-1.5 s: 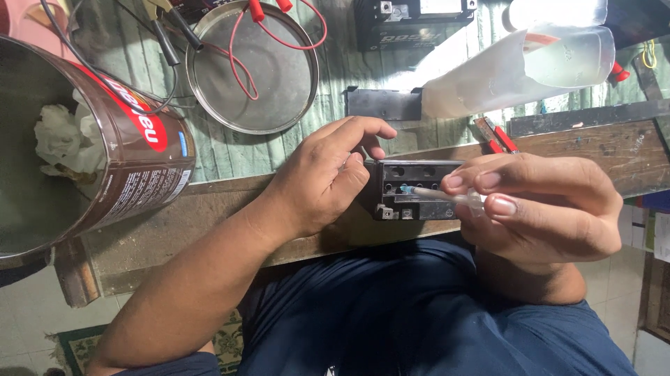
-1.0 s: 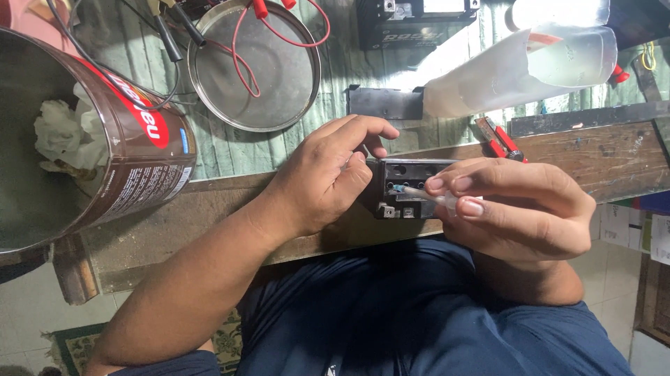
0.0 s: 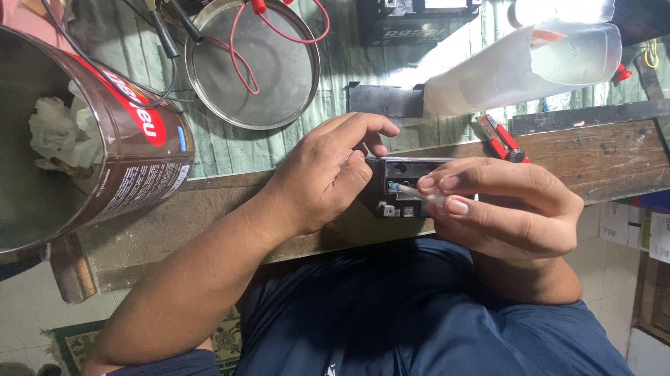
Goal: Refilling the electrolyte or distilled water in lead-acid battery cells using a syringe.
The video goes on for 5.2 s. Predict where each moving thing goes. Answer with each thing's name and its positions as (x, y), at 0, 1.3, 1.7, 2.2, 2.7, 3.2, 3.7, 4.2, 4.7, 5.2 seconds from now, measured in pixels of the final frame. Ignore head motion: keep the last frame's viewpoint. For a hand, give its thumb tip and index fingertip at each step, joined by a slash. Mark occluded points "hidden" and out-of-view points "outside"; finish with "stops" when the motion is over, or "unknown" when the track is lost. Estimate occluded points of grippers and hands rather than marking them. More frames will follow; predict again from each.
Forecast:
left hand: (362, 153)/(392, 135) (410, 199)/(416, 160) (399, 187)/(410, 156) (408, 193)/(412, 157) (395, 174)/(410, 158) stops
right hand: (425, 199)/(449, 203) (428, 208)/(442, 201) (431, 209)/(469, 187) (434, 202)/(470, 184) (438, 202)/(484, 191) (445, 204)/(490, 192) (445, 206)/(494, 196) (449, 209)/(499, 201) (457, 206)/(508, 205) (461, 201)/(511, 209)

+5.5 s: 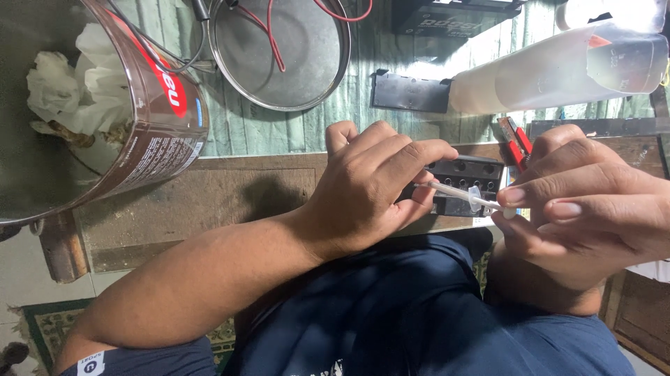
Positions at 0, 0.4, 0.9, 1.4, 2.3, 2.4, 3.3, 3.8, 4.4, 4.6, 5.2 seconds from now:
right hand: (492, 200)/(553, 214) (495, 202)/(555, 212) (495, 202)/(554, 217) (498, 206)/(562, 217) (514, 202)/(588, 224) (516, 204)/(593, 222) (541, 209)/(616, 241) (552, 222)/(622, 245) (567, 229)/(630, 249) (575, 230)/(624, 254) (578, 225)/(586, 207)

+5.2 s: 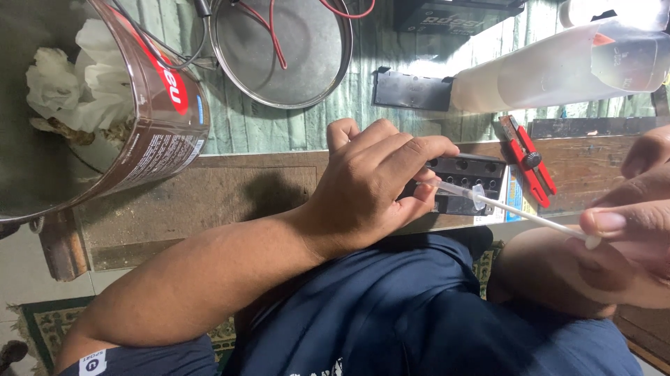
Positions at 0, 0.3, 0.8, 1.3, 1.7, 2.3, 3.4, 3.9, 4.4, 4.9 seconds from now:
right hand: (580, 224)/(588, 206) (594, 223)/(598, 218) (620, 219)/(596, 232) (621, 220)/(594, 235) (616, 228)/(596, 229) (609, 219)/(602, 243) (629, 239)/(594, 243) (629, 231)/(588, 243) (615, 229)/(599, 236) (643, 221)/(593, 259)

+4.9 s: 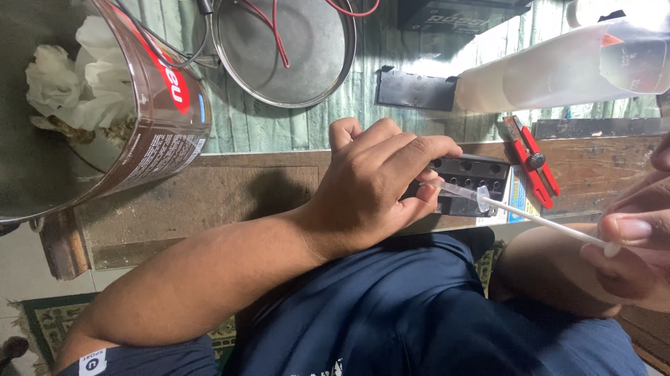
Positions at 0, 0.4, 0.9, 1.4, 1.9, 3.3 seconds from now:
left hand: (421, 171)/(453, 155) (420, 170)/(452, 154) (420, 170)/(451, 154) (421, 171)/(452, 155) (426, 177)/(451, 150) (432, 179)/(456, 152)
right hand: (648, 225)/(596, 262) (653, 224)/(601, 232) (649, 238)/(592, 250) (635, 247)/(585, 254) (569, 248)/(649, 254) (476, 194)/(646, 179)

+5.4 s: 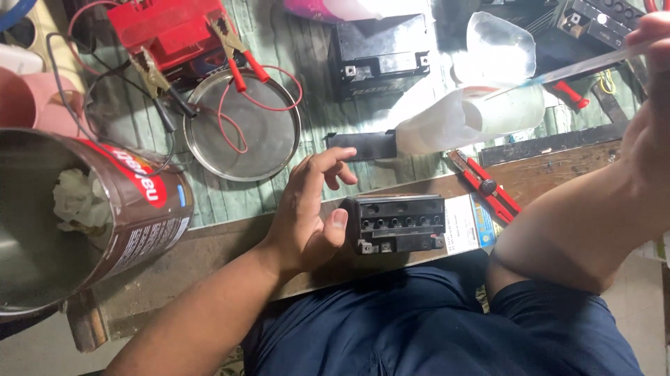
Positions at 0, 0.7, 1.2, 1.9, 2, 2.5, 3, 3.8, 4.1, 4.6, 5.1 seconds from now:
clear syringe with white plunger: (591, 65) (563, 70) (562, 71) (558, 73) (559, 73) (554, 75) (553, 77) (551, 79) (554, 79) (638, 131) (473, 248)
left hand: (342, 213)/(352, 158) (349, 207)/(361, 161) (351, 210)/(363, 164) stops
right hand: (656, 39)/(633, 56) (581, 59)/(620, 27) (579, 60)/(614, 31) (577, 54)/(609, 33) (581, 56)/(615, 31) (575, 60)/(610, 32) (577, 55)/(622, 23) (581, 62)/(625, 37) (590, 66)/(624, 42) (635, 183)/(635, 178) (500, 254)/(541, 261)

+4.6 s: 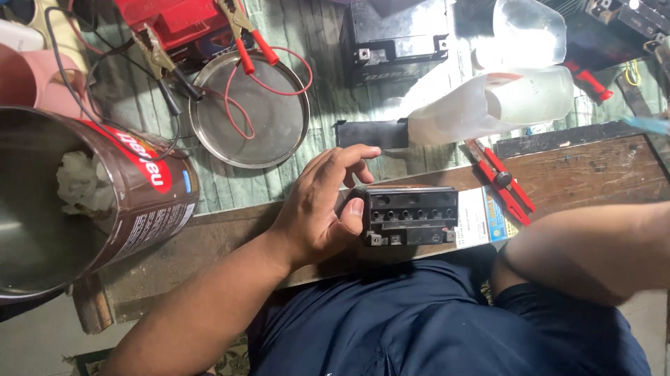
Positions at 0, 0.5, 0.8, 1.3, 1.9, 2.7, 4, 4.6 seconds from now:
clear syringe with white plunger: (657, 126) (481, 245) (426, 233) (415, 225) (406, 225) (394, 223) (388, 224) (388, 224)
left hand: (360, 205)/(376, 153) (351, 203)/(373, 155) (352, 206)/(377, 158) (352, 203)/(375, 156) (352, 202)/(375, 157) (351, 203)/(376, 157) (389, 232)/(390, 194) (367, 231)/(382, 193)
right hand: (650, 182)/(651, 176) (508, 253)/(552, 261) (440, 232)/(482, 254) (426, 231)/(457, 243) (414, 236)/(439, 239) (398, 239)/(414, 237) (397, 243)/(405, 232) (394, 241)/(407, 219)

